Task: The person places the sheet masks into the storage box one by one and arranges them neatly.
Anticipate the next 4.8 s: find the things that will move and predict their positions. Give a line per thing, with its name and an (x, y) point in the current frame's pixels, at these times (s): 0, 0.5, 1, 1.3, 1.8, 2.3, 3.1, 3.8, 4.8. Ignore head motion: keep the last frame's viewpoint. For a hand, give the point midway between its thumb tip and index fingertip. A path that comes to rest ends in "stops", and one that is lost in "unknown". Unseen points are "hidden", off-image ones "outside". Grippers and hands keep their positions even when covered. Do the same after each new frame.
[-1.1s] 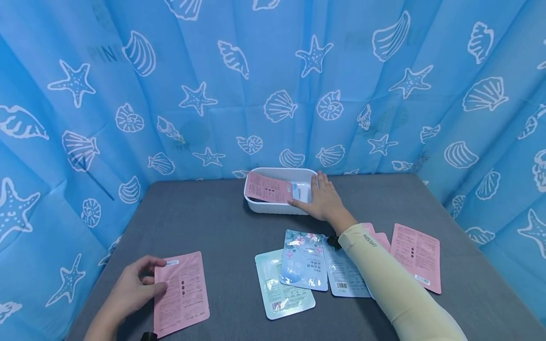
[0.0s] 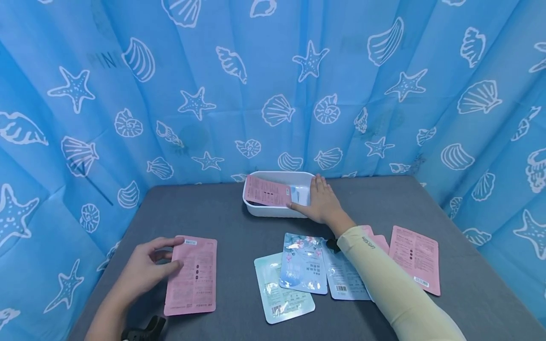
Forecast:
pink sheet mask packet: (192, 275) (200, 253) (216, 230) (225, 217) (234, 194) (236, 189) (248, 194) (274, 193) (276, 196)
left hand: (189, 250) (198, 232) (213, 210) (221, 199) (228, 178) (225, 173) (227, 181) (245, 193) (247, 196)

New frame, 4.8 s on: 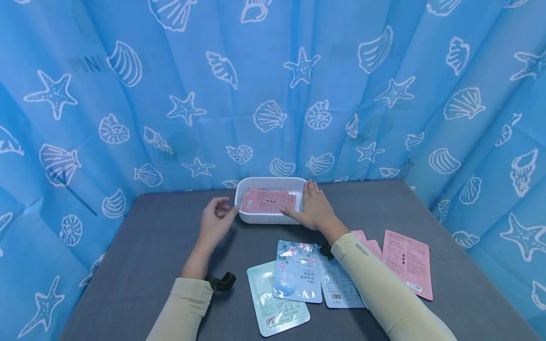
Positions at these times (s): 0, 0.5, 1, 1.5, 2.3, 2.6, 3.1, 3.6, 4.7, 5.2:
left hand: (239, 203) (244, 202) (255, 201) (260, 198) unknown

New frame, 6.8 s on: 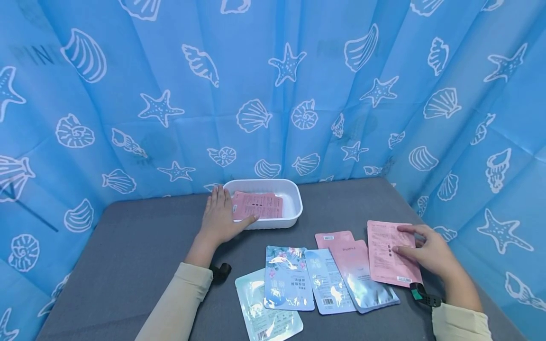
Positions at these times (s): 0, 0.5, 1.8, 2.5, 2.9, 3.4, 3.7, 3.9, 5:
pink sheet mask packet: (393, 253) (394, 240) (351, 203) (302, 189) (289, 186) (275, 193) (269, 206) stops
right hand: (401, 238) (407, 222) (369, 187) (320, 175) (308, 174) (301, 183) (299, 193) (302, 194) (371, 226)

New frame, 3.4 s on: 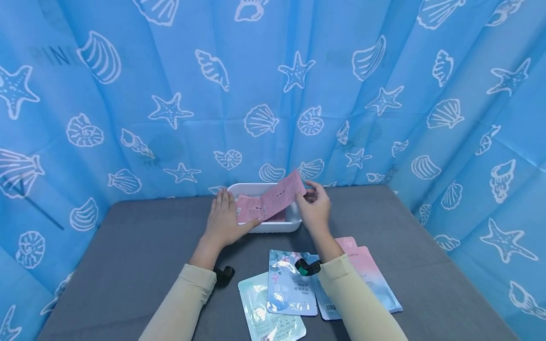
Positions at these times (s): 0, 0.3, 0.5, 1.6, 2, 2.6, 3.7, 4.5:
pink sheet mask packet: (280, 197) (272, 211) (267, 211) stops
pink and silver gradient mask packet: (374, 278) (374, 278) (374, 278) (374, 278) (374, 278) (367, 283) (363, 285) (355, 298)
right hand: (306, 188) (304, 197) (306, 199) (375, 232) (375, 252) (366, 259) (363, 266) (356, 261)

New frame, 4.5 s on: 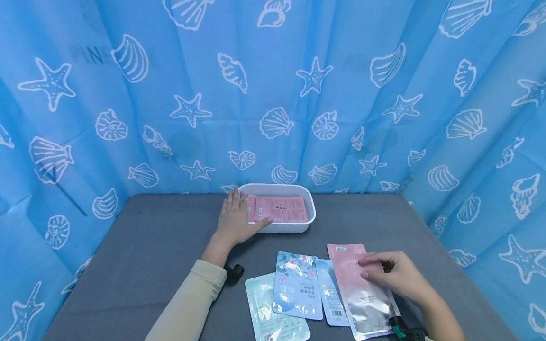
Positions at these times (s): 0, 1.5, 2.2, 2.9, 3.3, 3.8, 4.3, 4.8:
pink and silver gradient mask packet: (365, 296) (314, 195) (303, 207) (297, 207) (289, 206) (287, 206) (284, 207) (282, 208)
right hand: (366, 268) (327, 197) (325, 207) (322, 209) (315, 213) (313, 213) unknown

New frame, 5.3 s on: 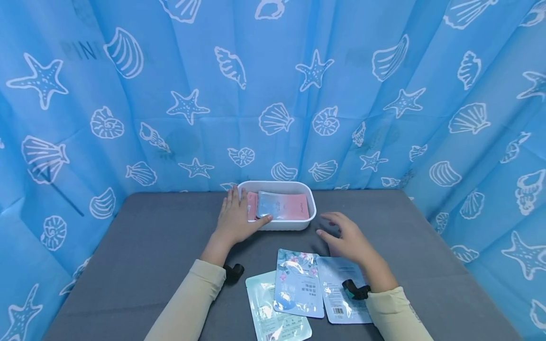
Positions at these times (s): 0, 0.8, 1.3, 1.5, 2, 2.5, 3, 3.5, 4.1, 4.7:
light blue mask packet with barcode: (342, 290) (342, 290) (350, 289) (349, 289) (349, 290) (351, 289) (353, 291) (352, 290) (352, 288) (354, 275)
right hand: (325, 223) (357, 263) (354, 271) (352, 273) (349, 275) (350, 274) (351, 272) (350, 273) (347, 269) (353, 254)

